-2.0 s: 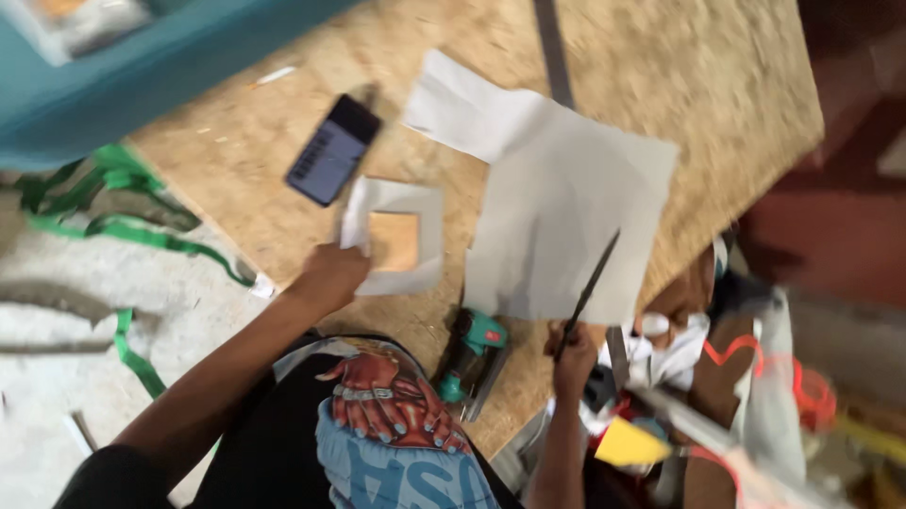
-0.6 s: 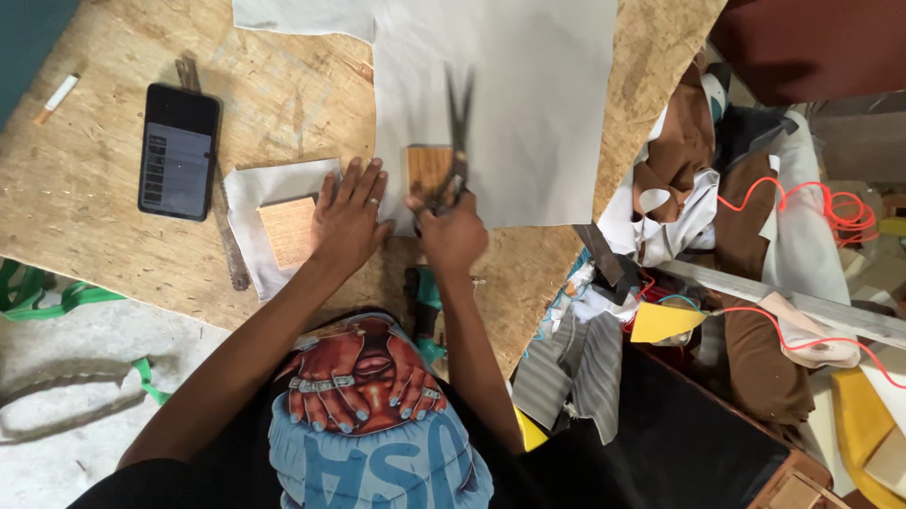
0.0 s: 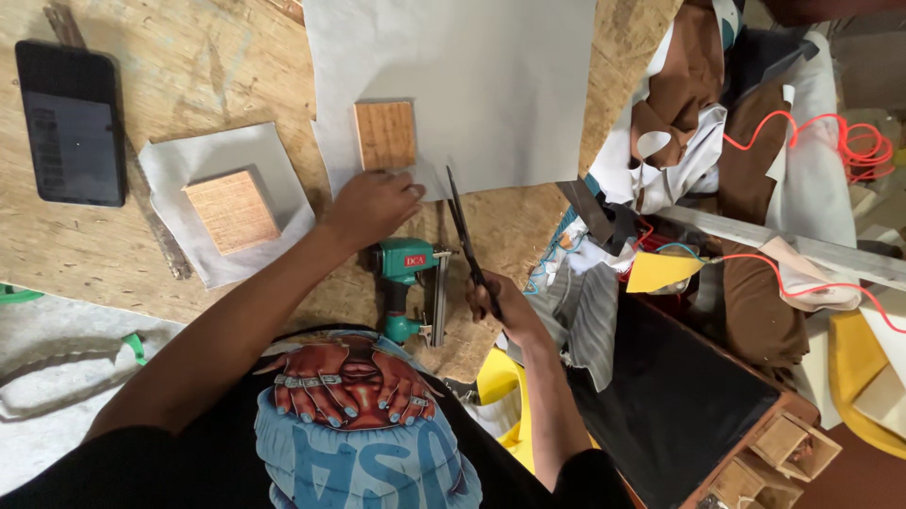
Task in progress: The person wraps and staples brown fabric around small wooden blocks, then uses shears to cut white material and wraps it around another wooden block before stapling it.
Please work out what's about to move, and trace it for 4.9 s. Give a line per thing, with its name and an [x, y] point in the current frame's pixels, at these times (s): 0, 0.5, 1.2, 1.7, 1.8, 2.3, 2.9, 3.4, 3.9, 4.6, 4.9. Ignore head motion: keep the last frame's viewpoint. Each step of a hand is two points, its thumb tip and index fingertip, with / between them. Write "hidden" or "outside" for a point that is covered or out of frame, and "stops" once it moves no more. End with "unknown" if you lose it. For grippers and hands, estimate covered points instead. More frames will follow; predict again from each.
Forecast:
black metal shears: [469, 252] [452, 239] [458, 199] [445, 158] [446, 160] [497, 90] [469, 53] [451, 53] [458, 15] [550, 175] [529, 129]
large white fabric sheet: [453, 85] [453, 85] [453, 85] [453, 85] [453, 85] [453, 85] [464, 17] outside outside hidden hidden
small white fabric square: hidden hidden hidden hidden hidden hidden hidden hidden [373, 111] [396, 166] [396, 166]
left hand: [416, 212]/[415, 196] [421, 199]/[423, 196] [425, 205]/[427, 198] [413, 203]/[413, 200] [416, 201]/[413, 200] [418, 209]/[428, 201] [416, 213]/[430, 206] [409, 202]/[414, 196] [390, 204]/[406, 198] [170, 19]/outside outside
right hand: [476, 288]/[472, 297] [454, 279]/[452, 289] [462, 239]/[462, 261] [445, 188]/[450, 210] [441, 193]/[446, 214] [521, 136]/[538, 131] [499, 104]/[526, 77] [479, 108]/[511, 79] [476, 72]/[508, 53] [522, 216]/[530, 215] [511, 161]/[524, 153]

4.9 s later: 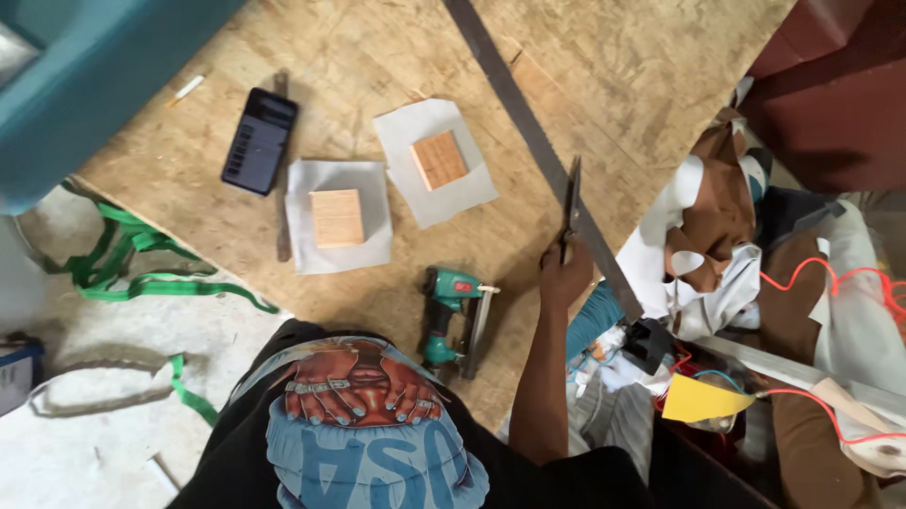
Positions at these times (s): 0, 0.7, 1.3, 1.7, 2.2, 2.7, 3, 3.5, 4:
black metal shears: [569, 215] [583, 259] stops
teal pneumatic staple gun: [454, 314] [454, 314] [454, 314] [454, 314] [454, 314] [454, 314] [454, 314] [454, 314] [500, 330]
light wooden block: [337, 218] [382, 262] [501, 402] [404, 315] [411, 313] [417, 313] stops
brown fabric square with white backing: [338, 215] [355, 261] [436, 326] [411, 302] [417, 306] [419, 306] [420, 306] [421, 306] [419, 320]
left hand: [67, 205]/[30, 176] [353, 231]/[350, 191] [393, 311]/[400, 311] [394, 264]/[401, 246] [403, 267]/[405, 255] [407, 270]/[409, 256] [408, 267]/[410, 254] [410, 272]/[413, 262] [393, 320]/[413, 287]
right hand: [551, 241]/[563, 236] [384, 274]/[409, 238] [485, 416]/[522, 383] [414, 322]/[402, 293] [414, 312]/[401, 296] [387, 319]/[427, 303] [388, 319]/[426, 303] [389, 314]/[426, 299] [479, 344]/[517, 326]

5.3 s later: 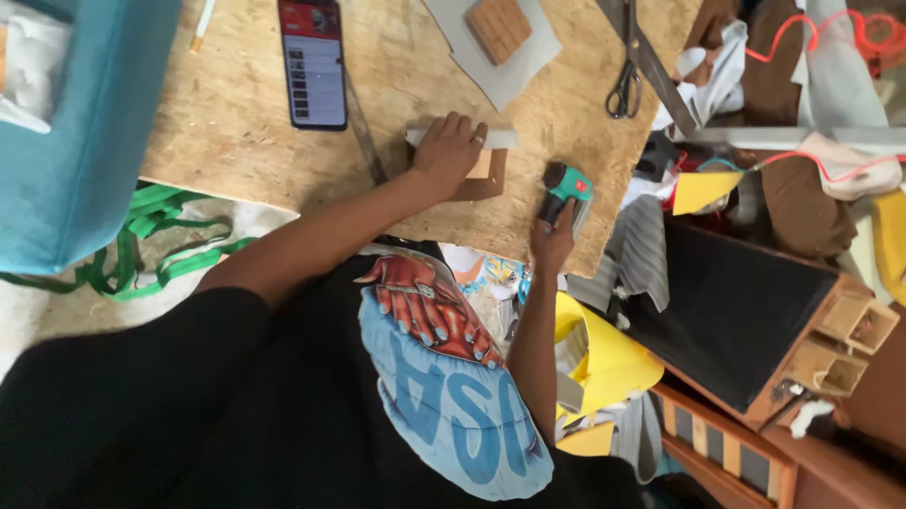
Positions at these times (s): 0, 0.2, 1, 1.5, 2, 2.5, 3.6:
teal pneumatic staple gun: [565, 195] [563, 195] [544, 209] [544, 209] [553, 194] [507, 204] [547, 197]
light wooden block: [474, 164] [474, 172] hidden hidden [457, 196] hidden hidden
brown fabric square with white backing: [464, 161] [473, 160] [455, 189] [440, 215] [455, 191] [451, 185] [459, 180]
left hand: [470, 158]/[477, 126] [476, 176]/[471, 141] [453, 207]/[451, 176] [424, 223]/[448, 179] [428, 217]/[456, 179] [434, 216]/[459, 177] [474, 205]/[483, 169]
right hand: [541, 212]/[572, 195] [531, 213]/[558, 201] [468, 192]/[466, 175] [452, 193]/[456, 183] [530, 213]/[554, 202] [496, 215]/[496, 236] [546, 201]/[542, 200]

